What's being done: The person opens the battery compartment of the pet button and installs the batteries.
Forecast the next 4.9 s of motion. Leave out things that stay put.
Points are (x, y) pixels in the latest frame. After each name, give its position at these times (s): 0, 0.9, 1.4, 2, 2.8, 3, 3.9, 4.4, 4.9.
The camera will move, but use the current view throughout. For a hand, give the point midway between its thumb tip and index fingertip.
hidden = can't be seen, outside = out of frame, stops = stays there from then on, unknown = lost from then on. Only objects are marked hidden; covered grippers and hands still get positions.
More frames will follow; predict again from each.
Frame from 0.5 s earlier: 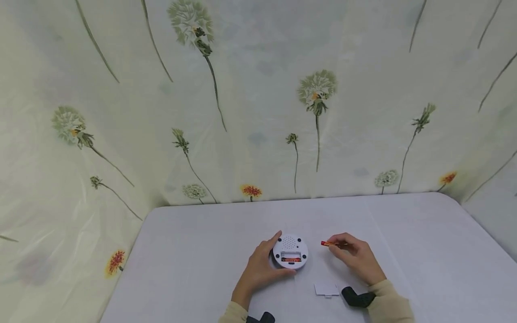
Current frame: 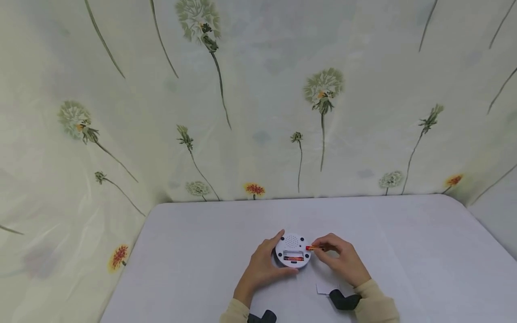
red and orange battery: (314, 249) (305, 254) (299, 255) (296, 255) stops
right hand: (320, 245) (312, 251) (308, 250) (307, 249) (312, 238) (311, 240) stops

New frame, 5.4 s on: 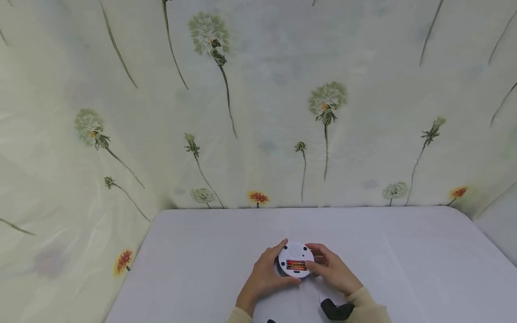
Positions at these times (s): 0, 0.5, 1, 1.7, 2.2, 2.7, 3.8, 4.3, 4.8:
white battery compartment cover: (326, 297) (326, 297) (330, 300) (329, 301) (328, 299) (326, 293) (297, 266) (294, 265) (293, 264)
right hand: (313, 250) (332, 263) (334, 299) (334, 303) (335, 303) (333, 296) (308, 272) (304, 269) (303, 268)

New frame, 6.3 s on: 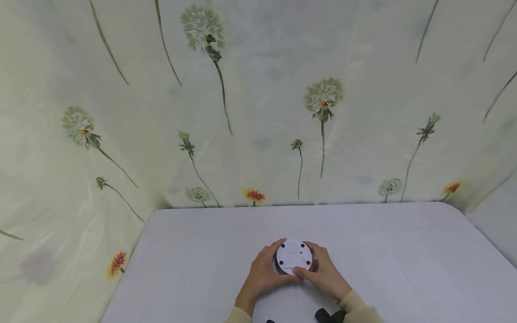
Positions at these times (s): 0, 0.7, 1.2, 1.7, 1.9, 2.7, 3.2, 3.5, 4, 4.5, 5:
right hand: (306, 251) (305, 252) (305, 251) (310, 252) (311, 255) (315, 248) (319, 245) (317, 248) (313, 256) (316, 252) (316, 251)

